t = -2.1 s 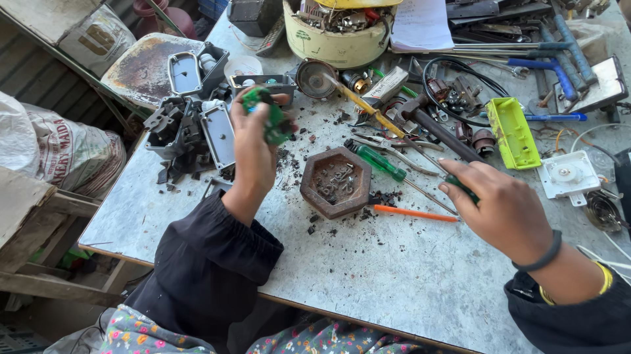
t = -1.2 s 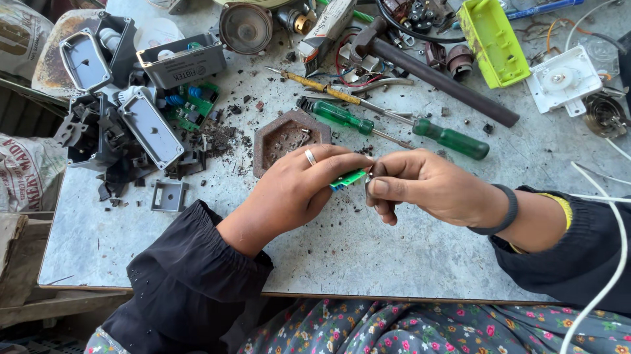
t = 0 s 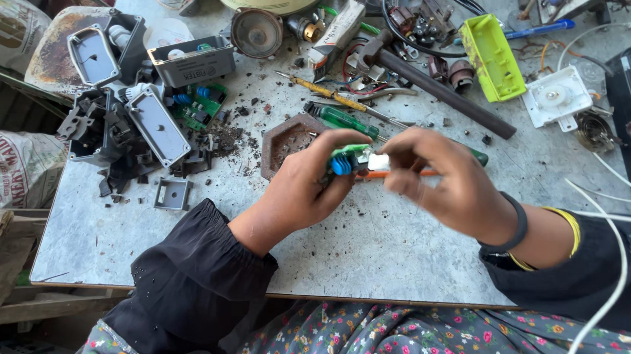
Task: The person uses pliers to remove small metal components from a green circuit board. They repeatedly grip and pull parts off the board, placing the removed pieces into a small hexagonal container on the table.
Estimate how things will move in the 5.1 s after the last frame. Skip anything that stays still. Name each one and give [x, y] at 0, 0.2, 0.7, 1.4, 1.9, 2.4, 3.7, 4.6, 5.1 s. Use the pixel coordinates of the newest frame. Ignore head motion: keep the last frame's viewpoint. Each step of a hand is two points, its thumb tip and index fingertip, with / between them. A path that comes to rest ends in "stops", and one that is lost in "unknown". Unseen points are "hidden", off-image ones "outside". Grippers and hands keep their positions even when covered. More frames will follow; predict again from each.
green circuit board with blue coil: [348, 160] [348, 163] [358, 172] [292, 128] [231, 98] [251, 106] [292, 124] [345, 103] [301, 83]
long screwdriver with yellow-wrapped shaft and green handle: [379, 116] [379, 116] [379, 116] [379, 116] [379, 116] [379, 115] [367, 109] [371, 121] [393, 121]
left hand: [348, 175]/[360, 137] [354, 181]/[352, 137] [375, 198]/[366, 157] [283, 116]/[293, 95] [198, 85]/[220, 62] [233, 87]/[249, 67] [307, 138]/[306, 88] [345, 86]/[350, 61] [320, 87]/[307, 48]
right hand: [387, 186]/[384, 155] [379, 190]/[389, 153] [397, 159]/[391, 155] [364, 311]/[328, 297] [376, 259]/[362, 251] [420, 131]/[410, 122] [385, 153]/[377, 126] [407, 143]/[396, 99] [426, 140]/[429, 121]

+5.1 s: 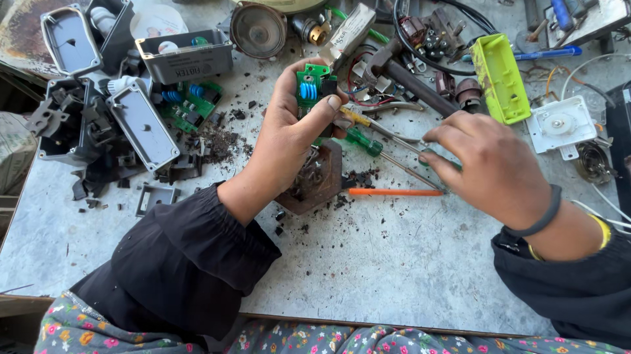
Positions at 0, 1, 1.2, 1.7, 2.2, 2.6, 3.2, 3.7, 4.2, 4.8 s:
green circuit board with blue coil: [315, 98] [246, 114] [255, 122] [265, 124] stops
long screwdriver with yellow-wrapped shaft and green handle: [396, 139] [421, 169] [414, 176] [418, 171] [418, 165] [415, 164] stops
left hand: [334, 103]/[324, 66] [235, 77]/[277, 67] [242, 71]/[293, 85] [265, 81]/[301, 97] [265, 80]/[299, 95] stops
right hand: [429, 160]/[434, 142] [489, 212]/[479, 186] [485, 214]/[476, 192] [492, 215]/[470, 178] [490, 210]/[470, 174] [487, 208]/[467, 174] [482, 206]/[465, 173] [480, 206]/[463, 174] [485, 207]/[464, 173] [485, 207]/[464, 174]

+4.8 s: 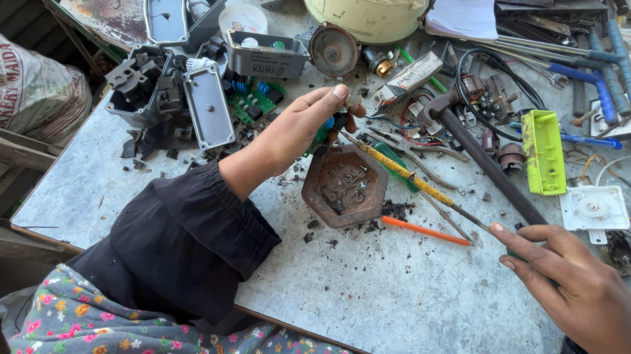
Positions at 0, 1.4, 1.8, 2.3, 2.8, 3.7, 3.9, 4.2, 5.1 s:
green circuit board with blue coil: [328, 129] [333, 130] [328, 128] [346, 131] [329, 122] [333, 129] [311, 105] [331, 129] [384, 174]
long screwdriver with yellow-wrapped shaft and green handle: [454, 206] [429, 210] [443, 203] [435, 218] [450, 208] [437, 215] [446, 203] [443, 187] [474, 196]
left hand: [340, 88]/[362, 115] [347, 90]/[370, 112] [340, 84]/[363, 106] [354, 101]/[371, 114] [323, 73]/[361, 99] [332, 76]/[362, 108] [297, 48]/[333, 73] [330, 73]/[357, 88] [391, 140]/[417, 150]
right hand: [510, 269]/[496, 231] [482, 271]/[463, 234] [499, 275]/[484, 233] [485, 296]/[474, 246] [497, 273]/[487, 230] [492, 275]/[481, 244] [495, 260]/[499, 235] [476, 230]/[484, 203] [417, 181]/[438, 163]

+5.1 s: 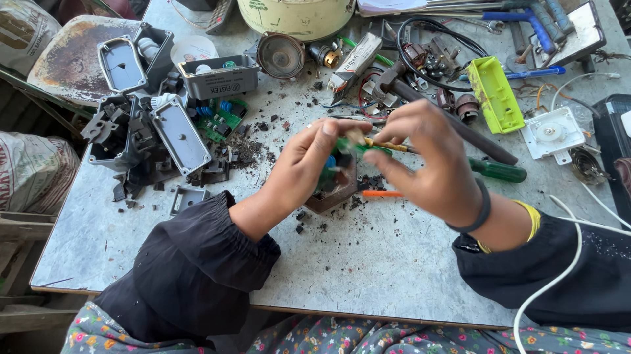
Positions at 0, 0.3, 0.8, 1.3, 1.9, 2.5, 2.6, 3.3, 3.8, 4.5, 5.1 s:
green circuit board with blue coil: [338, 157] [347, 166] [348, 165] [366, 169] [395, 146] [375, 155] [370, 153] [355, 153] [372, 161] stops
left hand: [333, 125]/[364, 127] [353, 143]/[366, 124] [377, 193]/[370, 121] [373, 191]/[373, 156] [389, 177]/[386, 147] [373, 174]/[372, 141] [369, 175]/[372, 140] [373, 172]/[366, 143] [365, 182]/[389, 143] [372, 182]/[375, 143] [368, 173]/[384, 140]
right hand: [368, 155]/[380, 134] [371, 171]/[355, 148] [372, 185]/[363, 149] [385, 178]/[393, 159] [414, 147]/[418, 133] [393, 160]/[395, 155] [388, 157]/[396, 152] [387, 162]/[389, 141] [390, 161]/[395, 161] [386, 164]/[388, 158] [388, 161]/[386, 162]

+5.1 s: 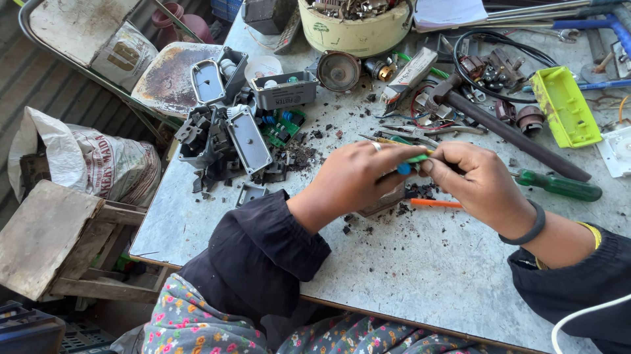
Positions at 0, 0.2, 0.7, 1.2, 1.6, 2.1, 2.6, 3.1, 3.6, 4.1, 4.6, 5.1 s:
green circuit board with blue coil: [410, 164] [396, 152] [404, 158] [410, 161] [413, 168] [414, 165] [408, 155] [403, 154] [405, 158] [405, 165] [399, 166] [393, 183]
left hand: [408, 178]/[424, 147] [413, 167]/[412, 132] [417, 174]/[420, 131] [419, 178]/[423, 142] [410, 165]/[417, 145] [411, 164]/[418, 142] [414, 171]/[415, 129] [412, 175]/[417, 154] [407, 164]/[420, 157] [408, 164]/[423, 159] [394, 145]/[426, 143] [407, 161]/[414, 176]
right hand: [430, 168]/[428, 169] [417, 177]/[423, 166] [420, 171]/[428, 153] [431, 164]/[438, 145] [432, 164]/[436, 154] [430, 171]/[432, 148] [440, 166]/[440, 150] [436, 172]/[439, 158] [436, 185]/[432, 174] [439, 192]/[433, 180] [426, 202]/[428, 173] [443, 187]/[419, 166]

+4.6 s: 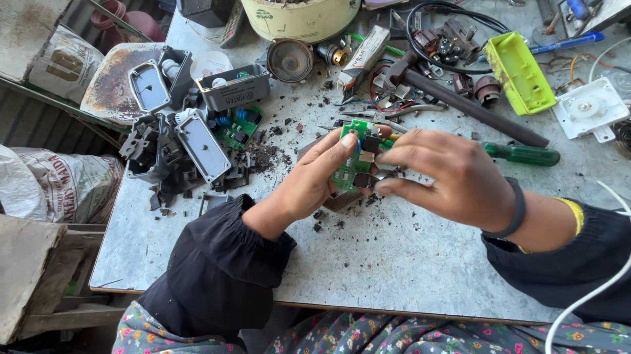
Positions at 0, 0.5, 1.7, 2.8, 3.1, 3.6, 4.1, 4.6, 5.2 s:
green circuit board with blue coil: [356, 157] [352, 175] [334, 131] [306, 109] [311, 112] [329, 132] [314, 120] [331, 129] [322, 129]
long screwdriver with yellow-wrapped shaft and green handle: [439, 143] [439, 143] [429, 142] [433, 98] [430, 94] [441, 107] stops
metal pliers: [387, 115] [387, 115] [387, 115] [387, 115] [401, 95] [391, 141] [368, 137] [345, 153] [353, 147]
left hand: [347, 136]/[381, 130] [363, 151]/[374, 165] [354, 138]/[357, 117] [323, 112]/[321, 96] [331, 120]/[326, 98] [355, 144]/[350, 128] [333, 127]/[325, 97] [357, 149]/[340, 103] [350, 144]/[338, 93]
right hand: [387, 191]/[384, 161] [402, 174]/[374, 155] [434, 145]/[436, 133] [415, 140]/[415, 129] [436, 106]/[436, 100] [400, 149]/[389, 153] [399, 158]/[382, 153] [385, 183]/[392, 165] [389, 174]/[397, 157]

